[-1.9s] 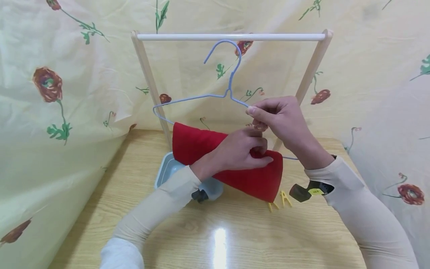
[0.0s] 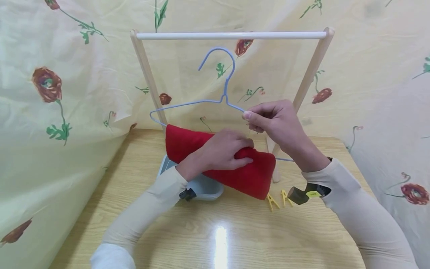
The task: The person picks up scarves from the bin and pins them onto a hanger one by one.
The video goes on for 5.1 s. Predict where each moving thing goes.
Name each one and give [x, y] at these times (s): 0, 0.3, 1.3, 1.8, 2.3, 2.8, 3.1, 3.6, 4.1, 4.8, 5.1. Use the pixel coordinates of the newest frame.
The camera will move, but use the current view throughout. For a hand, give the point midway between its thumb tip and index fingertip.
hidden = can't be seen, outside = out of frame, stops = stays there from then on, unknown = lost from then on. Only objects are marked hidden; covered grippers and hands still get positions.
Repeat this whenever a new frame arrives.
blue wire hanger: [224, 97] [221, 99] [216, 111] [223, 100] [225, 98] [214, 115] [220, 103] [230, 91] [224, 94] [229, 94] [230, 95]
left hand: [260, 156] [261, 156] [248, 139] [254, 148] [249, 157] [242, 134] [248, 151] [245, 162] [251, 150] [245, 148] [242, 149]
right hand: [251, 117] [250, 118] [245, 127] [251, 119] [253, 118] [245, 130] [250, 122] [257, 113] [253, 113] [256, 113] [257, 114]

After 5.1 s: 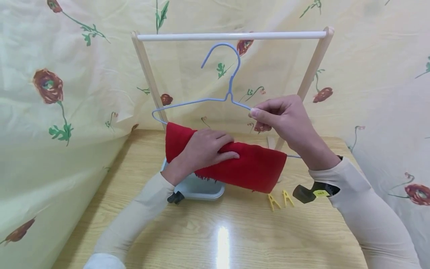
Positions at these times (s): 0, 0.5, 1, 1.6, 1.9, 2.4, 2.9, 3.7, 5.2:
blue wire hanger: [230, 95] [238, 95] [237, 101] [231, 102] [231, 98] [230, 91] [220, 86] [215, 87] [216, 88]
red scarf: [225, 158] [232, 161] [232, 163] [229, 163] [228, 159] [228, 157] [219, 150] [215, 152] [216, 155]
left hand: [242, 149] [202, 127] [194, 111] [198, 119] [196, 115] [194, 109] [185, 106] [180, 107] [180, 107]
right hand: [257, 113] [266, 114] [264, 118] [259, 117] [259, 113] [265, 106] [318, 103] [310, 185] [297, 204]

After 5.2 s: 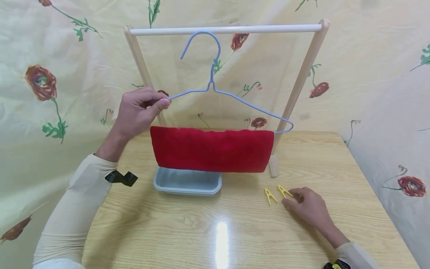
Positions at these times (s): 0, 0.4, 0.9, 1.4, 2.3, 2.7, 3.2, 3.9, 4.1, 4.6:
yellow clothespin: [285, 192] [286, 190] [300, 174] [310, 149] [277, 130] [271, 133] [267, 134] [270, 131] [276, 130] [272, 127]
right hand: [293, 197] [295, 194] [311, 175] [326, 148] [297, 129] [290, 132] [285, 133] [287, 130] [296, 130] [311, 133]

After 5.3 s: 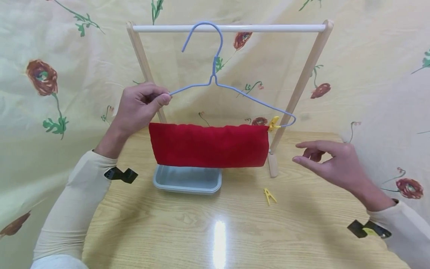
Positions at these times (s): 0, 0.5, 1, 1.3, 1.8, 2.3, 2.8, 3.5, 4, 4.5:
blue wire hanger: [214, 77] [211, 77] [213, 76] [214, 77] [215, 76] [216, 76] [216, 76] [222, 75] [226, 77] [230, 77]
red scarf: [209, 146] [207, 146] [208, 145] [208, 145] [210, 145] [210, 144] [211, 144] [218, 144] [224, 148] [226, 147]
yellow clothespin: [273, 124] [271, 123] [272, 123] [272, 123] [274, 123] [274, 122] [275, 122] [284, 122] [291, 125] [293, 123]
yellow clothespin: [269, 196] [269, 196] [269, 196] [267, 194] [268, 192] [267, 177] [260, 160] [213, 124] [188, 117] [176, 118]
left hand: [176, 99] [173, 98] [175, 98] [176, 99] [177, 99] [178, 98] [179, 98] [185, 98] [190, 100] [192, 100]
right hand: [305, 156] [285, 184] [277, 197] [276, 199] [279, 195] [279, 178] [273, 161] [225, 122] [197, 114] [187, 111]

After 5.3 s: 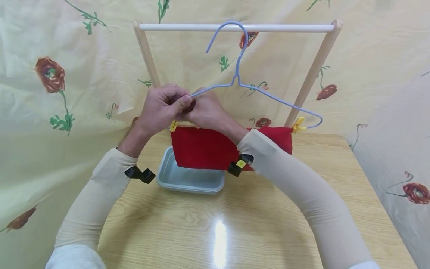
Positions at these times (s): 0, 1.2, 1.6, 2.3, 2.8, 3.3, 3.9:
blue wire hanger: [237, 77] [235, 79] [236, 87] [232, 85] [225, 82] stops
red scarf: [231, 149] [231, 152] [225, 149] [225, 150] [221, 145] [220, 149] [219, 150]
yellow clothespin: [299, 125] [299, 130] [288, 129] [289, 127] [283, 123] [284, 127] [284, 130]
yellow clothespin: [174, 124] [172, 127] [171, 127] [169, 127] [167, 122] stops
left hand: [199, 101] [198, 102] [199, 106] [196, 105] [190, 103] stops
right hand: [182, 113] [180, 117] [180, 118] [181, 118] [211, 118] [271, 101] [278, 107]

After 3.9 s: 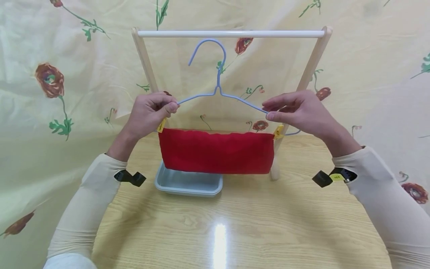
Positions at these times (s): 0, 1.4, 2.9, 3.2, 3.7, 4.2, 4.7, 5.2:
blue wire hanger: [218, 87] [220, 87] [263, 58] [266, 56] [268, 45] [264, 38] [252, 43] hidden
red scarf: [216, 152] [220, 155] [249, 138] [252, 136] [252, 131] [253, 120] [245, 120] hidden
yellow clothespin: [279, 132] [283, 134] [319, 126] [323, 125] [324, 118] [317, 109] [301, 108] hidden
yellow clothespin: [162, 125] [164, 125] [195, 93] [199, 91] [201, 81] [207, 72] [202, 75] hidden
left hand: [184, 108] [187, 108] [163, 126] [162, 117] [170, 109] stops
right hand: [273, 110] [269, 114] [312, 93] [316, 91] [316, 81] [308, 74] [291, 75] unknown

